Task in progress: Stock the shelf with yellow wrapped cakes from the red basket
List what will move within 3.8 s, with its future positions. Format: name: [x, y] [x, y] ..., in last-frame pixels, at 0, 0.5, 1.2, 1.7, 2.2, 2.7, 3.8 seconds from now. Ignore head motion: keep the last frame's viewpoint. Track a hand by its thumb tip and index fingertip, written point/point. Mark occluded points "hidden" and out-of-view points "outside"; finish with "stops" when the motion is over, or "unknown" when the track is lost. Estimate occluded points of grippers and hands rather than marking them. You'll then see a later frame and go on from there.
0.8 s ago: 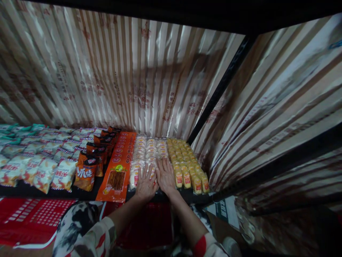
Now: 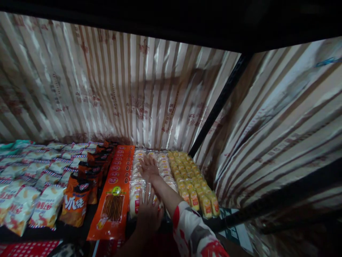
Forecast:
left hand: [162, 206]/[160, 197] [159, 206]/[161, 193] [160, 206]/[160, 191] [160, 216]/[163, 202] [162, 228]/[165, 214] [177, 228]/[178, 211] [190, 232]/[191, 218]
right hand: [138, 166]/[140, 160] [147, 162]/[150, 155] [175, 199]/[173, 187] [171, 225]/[170, 209] [175, 229]/[173, 211] [200, 215]/[205, 201] [200, 220]/[208, 208]

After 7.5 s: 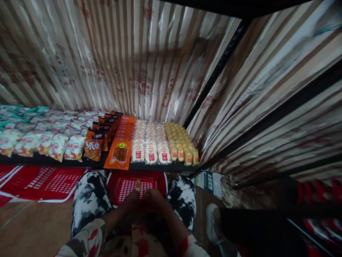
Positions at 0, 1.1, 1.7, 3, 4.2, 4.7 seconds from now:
yellow wrapped cake: [138, 186] [155, 176] [163, 169] [184, 162] [184, 158] [184, 157]
left hand: [143, 201]/[144, 199] [154, 177]/[154, 179] [162, 170]/[163, 173] [179, 168]/[181, 164] [179, 166]/[182, 162] [181, 167]/[185, 166]
right hand: [148, 198]/[146, 199] [159, 178]/[157, 171] [164, 175]/[164, 167] [183, 168]/[187, 164] [183, 167]/[183, 163] [181, 168]/[183, 162]

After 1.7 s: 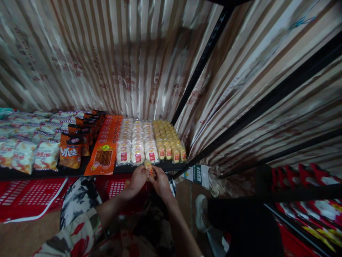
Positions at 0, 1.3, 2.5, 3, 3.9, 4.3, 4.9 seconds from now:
yellow wrapped cake: [149, 168] [170, 159] [170, 155] stops
left hand: [148, 170]/[148, 172] [165, 165]/[167, 161] [166, 163]/[168, 159] [167, 165]/[171, 162] stops
right hand: [149, 175]/[149, 167] [169, 165]/[173, 160] [169, 164]/[170, 160] stops

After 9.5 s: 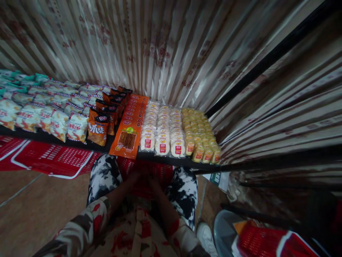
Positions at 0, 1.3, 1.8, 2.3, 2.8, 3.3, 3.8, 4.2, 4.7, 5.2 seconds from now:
yellow wrapped cake: hidden [154, 176] [168, 173] [183, 167] [190, 161] [193, 155] stops

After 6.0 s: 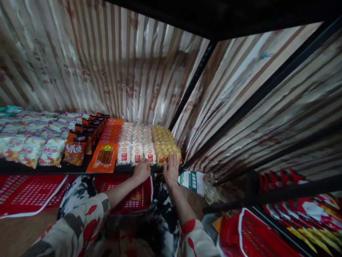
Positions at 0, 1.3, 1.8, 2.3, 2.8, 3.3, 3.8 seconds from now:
left hand: [147, 167]/[152, 165] [164, 141]/[165, 136] unknown
right hand: [166, 162]/[169, 155] [171, 133]/[172, 130] [163, 127]/[164, 124] [163, 128]/[163, 126] stops

